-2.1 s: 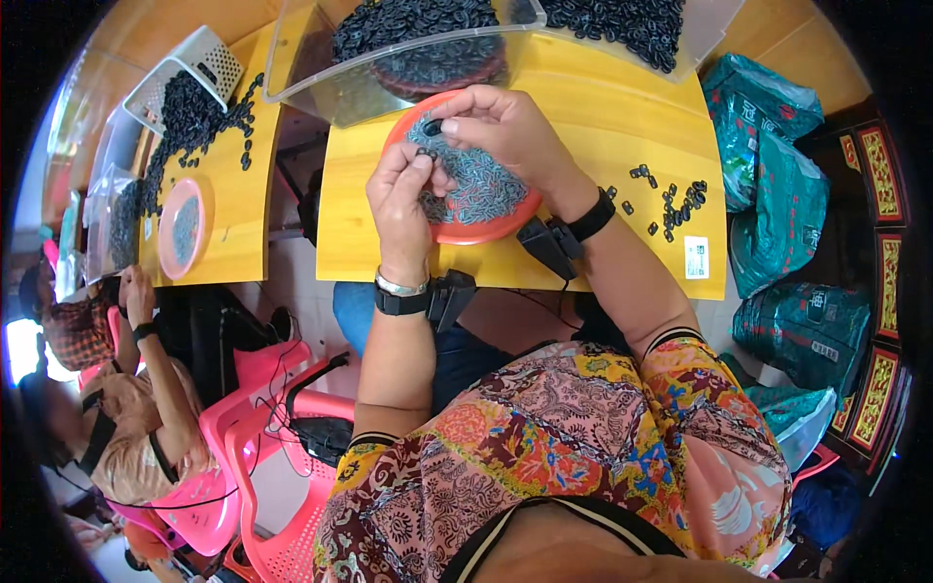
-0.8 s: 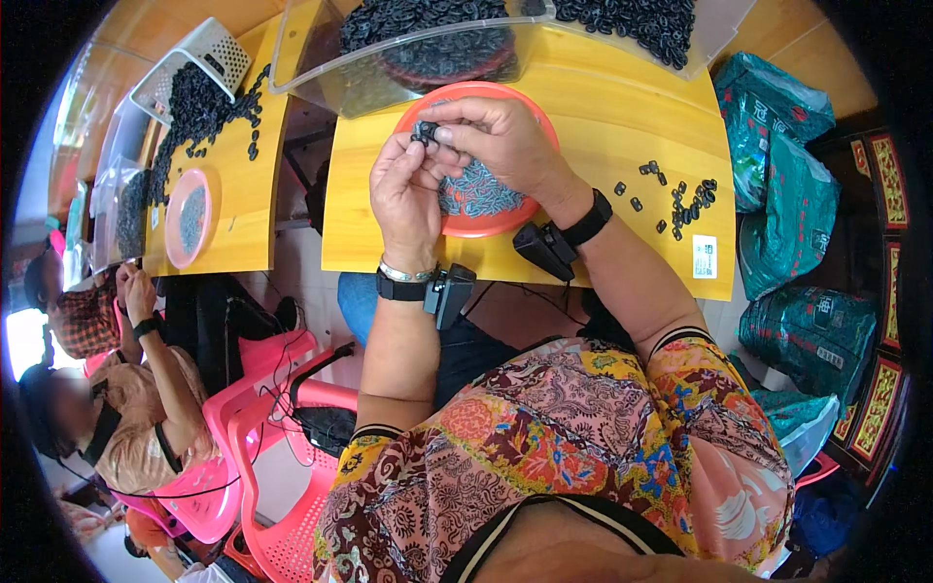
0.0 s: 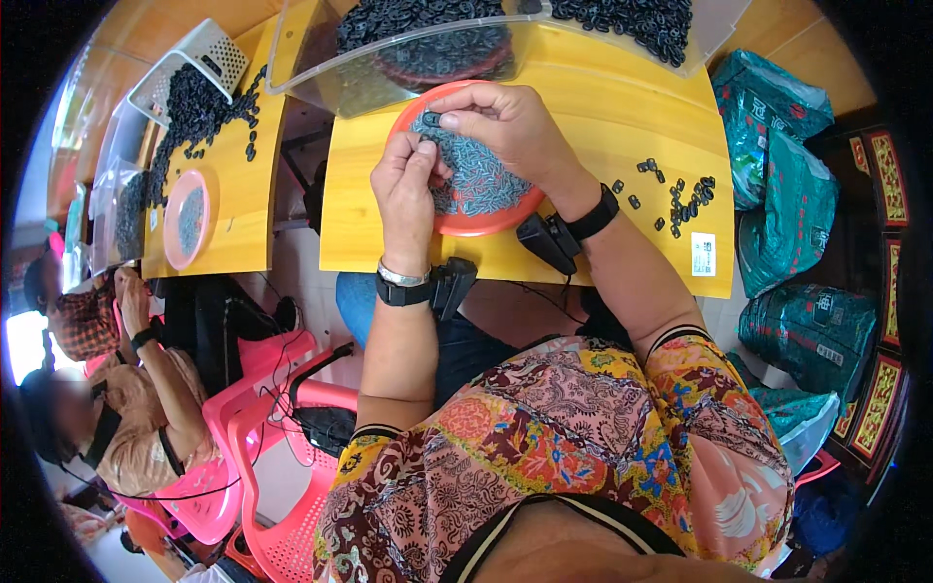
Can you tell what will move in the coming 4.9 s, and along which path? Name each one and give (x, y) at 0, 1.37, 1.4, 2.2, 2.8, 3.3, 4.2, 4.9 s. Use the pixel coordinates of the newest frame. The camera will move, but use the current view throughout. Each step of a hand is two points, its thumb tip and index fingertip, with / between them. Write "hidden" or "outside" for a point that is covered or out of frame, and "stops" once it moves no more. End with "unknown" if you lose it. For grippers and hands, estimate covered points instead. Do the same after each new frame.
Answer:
black oval plastic shell: (432, 118) (428, 129) (428, 129) (429, 135) (432, 135) (432, 144) hidden hidden
left hand: (426, 144)/(436, 154) (424, 142)/(434, 156) (424, 142)/(434, 156) (422, 146)/(436, 153) (428, 147)/(425, 135) (426, 149)/(427, 143) (375, 131)/(389, 135) (373, 128)/(386, 131)
right hand: (447, 121)/(434, 111) (441, 130)/(428, 121) (441, 131)/(428, 121) (440, 156)/(426, 136) (445, 152)/(426, 128) (441, 155)/(424, 138) outside (615, 173)/(613, 158)

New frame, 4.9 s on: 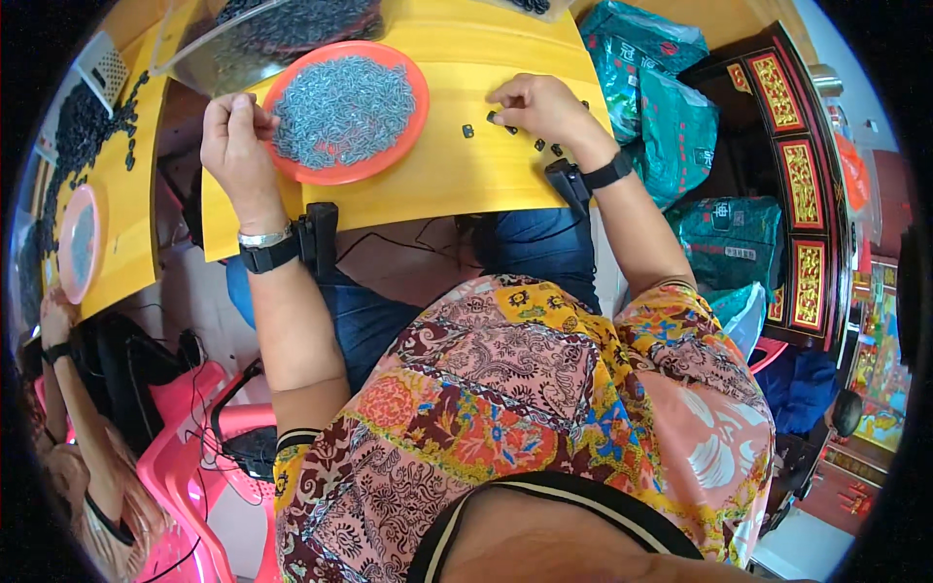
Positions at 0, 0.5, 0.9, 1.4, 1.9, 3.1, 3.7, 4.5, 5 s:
left hand: (239, 99)/(253, 100) (241, 97)/(254, 100) (242, 99)/(255, 101) (238, 102)/(251, 106) (250, 99)/(263, 107) (259, 102)/(271, 108) (362, 158)/(368, 171) (349, 186)/(362, 190) (352, 189)/(366, 183)
right hand: (500, 116)/(496, 103) (495, 95)/(498, 95) (553, 90)/(553, 85) (582, 121)/(585, 107) (535, 115)/(536, 97) (466, 134)/(467, 122) (422, 130)/(412, 121) (371, 193)/(361, 193) (363, 178)/(366, 181)

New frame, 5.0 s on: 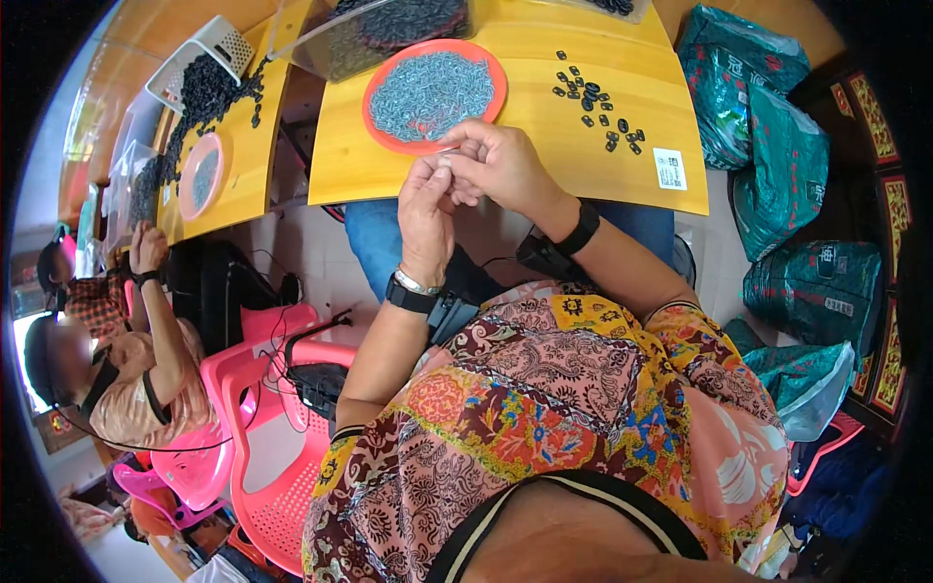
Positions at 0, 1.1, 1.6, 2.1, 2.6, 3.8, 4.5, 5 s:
small black plastic insert: hidden (417, 158) (413, 154) (418, 157) (422, 152) (438, 166) (419, 159) (428, 162)
left hand: (439, 166)/(454, 162) (411, 166)/(419, 169) (402, 163)/(411, 169) (409, 165)/(418, 173) (413, 162)/(423, 170) (437, 171)/(445, 175) (421, 163)/(428, 171) (429, 165)/(436, 174)
right hand: (449, 157)/(452, 160) (431, 146)/(432, 140) (446, 103)/(447, 102) (443, 90)/(455, 92) (432, 124)/(437, 126) (450, 160)/(450, 159) (589, 75)/(593, 71) (582, 73)/(579, 65)

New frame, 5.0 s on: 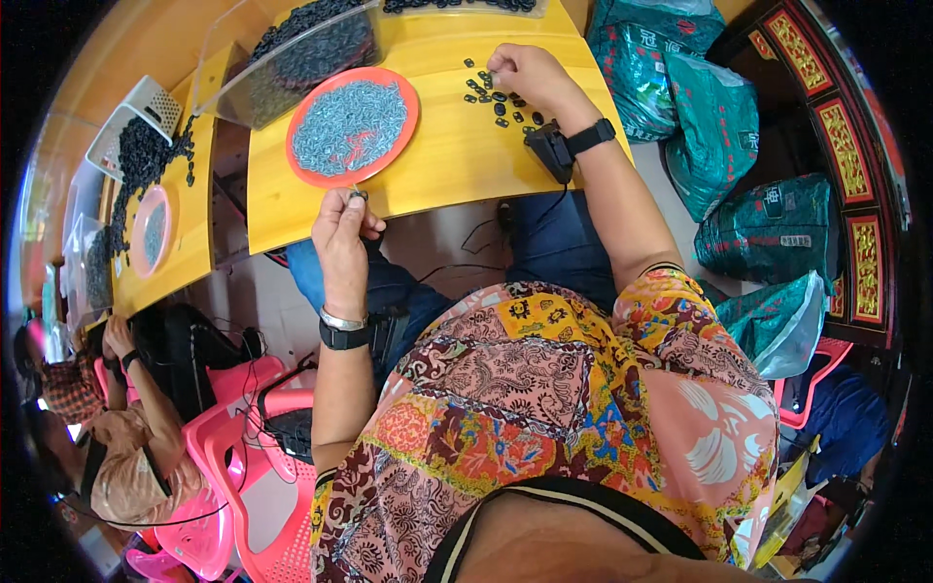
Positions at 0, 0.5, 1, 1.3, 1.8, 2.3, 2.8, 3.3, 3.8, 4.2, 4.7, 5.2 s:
small black plastic insert: (359, 195) (367, 197) (371, 197) (374, 198) (378, 202) (380, 203) (379, 201) (378, 200) hidden hidden hidden hidden
black oval plastic shell: hidden (398, 129) (387, 151) (376, 163) (373, 175) (372, 186) (371, 181) (374, 187) (369, 193) (370, 193) (364, 205) (360, 208)
left hand: (356, 198)/(363, 205) (362, 200)/(373, 204) (367, 202)/(376, 204) (370, 204)/(379, 207) (375, 206)/(380, 215) (377, 207)/(381, 218) (376, 205)/(381, 215) (375, 205)/(381, 214) (365, 201)/(378, 211) (369, 204)/(365, 188) (372, 211)/(359, 198) (367, 212)/(360, 205)
right hand: (494, 79)/(490, 72) (411, 136)/(390, 119) (393, 153)/(383, 150) (386, 158)/(370, 161) (385, 171)/(371, 167) (386, 182)/(374, 179) (383, 178)/(369, 174) (385, 185)/(372, 180) (383, 211)/(368, 189) (384, 208)/(367, 188) (384, 207)/(359, 190) (384, 210)/(358, 198)

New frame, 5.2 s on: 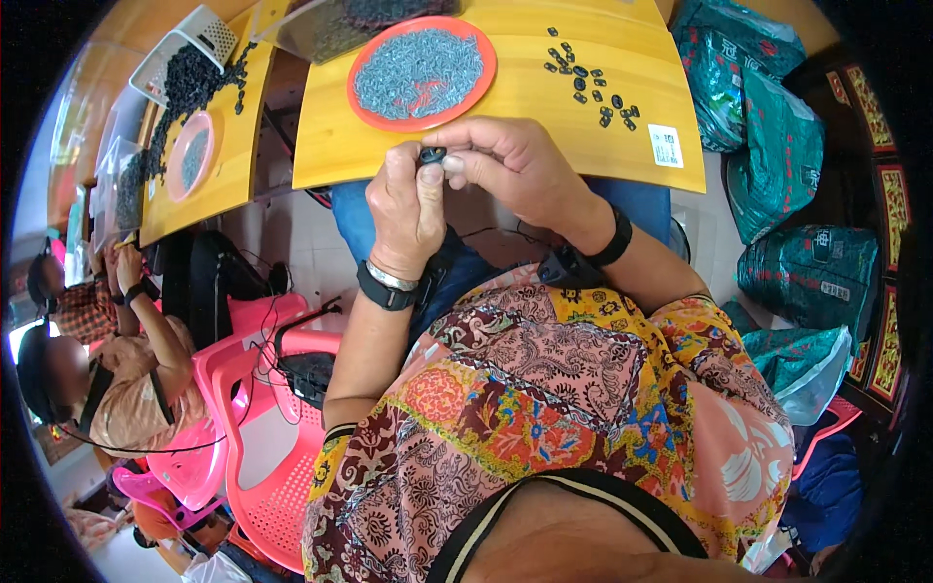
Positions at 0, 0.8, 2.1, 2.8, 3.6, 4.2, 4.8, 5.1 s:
small black plastic insert: hidden hidden hidden (457, 119) (442, 148) hidden hidden hidden
left hand: (434, 161)/(427, 153) (434, 152)/(428, 137) (445, 163)/(447, 166) (443, 152)/(451, 156) (438, 153)/(451, 163) (510, 241)/(509, 254) (474, 250)/(493, 258) (482, 254)/(493, 260)
right hand: (453, 162)/(427, 146) outside (600, 70)/(603, 70) (466, 117)/(456, 110) (451, 148)/(448, 145) (440, 211)/(435, 209) (442, 189)/(449, 209) (441, 199)/(439, 213)

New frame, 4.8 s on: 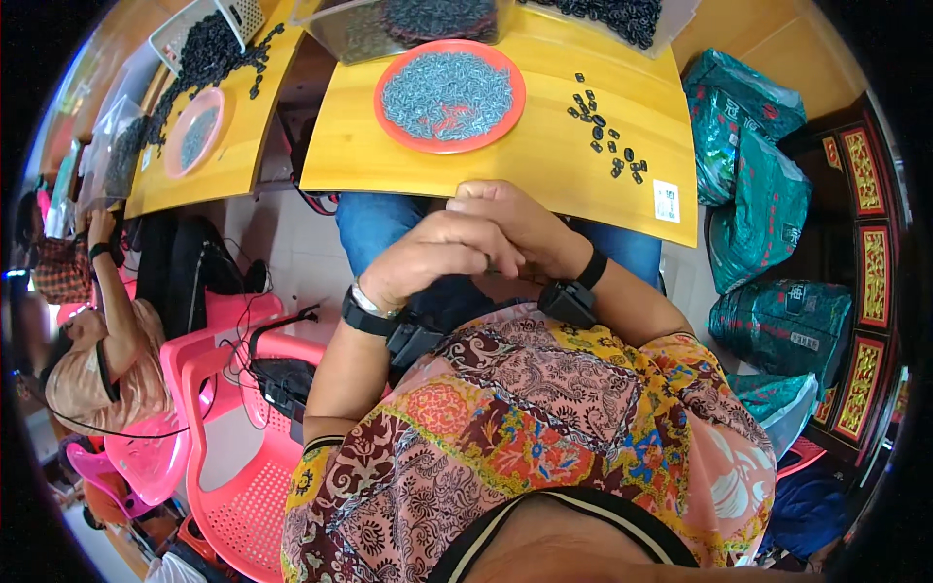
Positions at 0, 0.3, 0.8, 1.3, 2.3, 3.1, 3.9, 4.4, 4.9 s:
small black plastic insert: hidden hidden (454, 198) (457, 190) (437, 164) (443, 174) (441, 182) stops
left hand: (488, 271)/(501, 281) (495, 276)/(502, 284) (445, 202)/(456, 211) (450, 193)/(459, 205) (433, 171)/(438, 183) (438, 180)/(440, 190) (441, 187)/(443, 197) stops
right hand: (457, 208)/(459, 230) (456, 218)/(450, 231) (467, 100)/(474, 95) (468, 92)/(467, 88) (467, 127)/(455, 114) (454, 161)/(440, 151) (453, 172)/(443, 159) (580, 121)/(581, 115) (587, 115)/(592, 110)

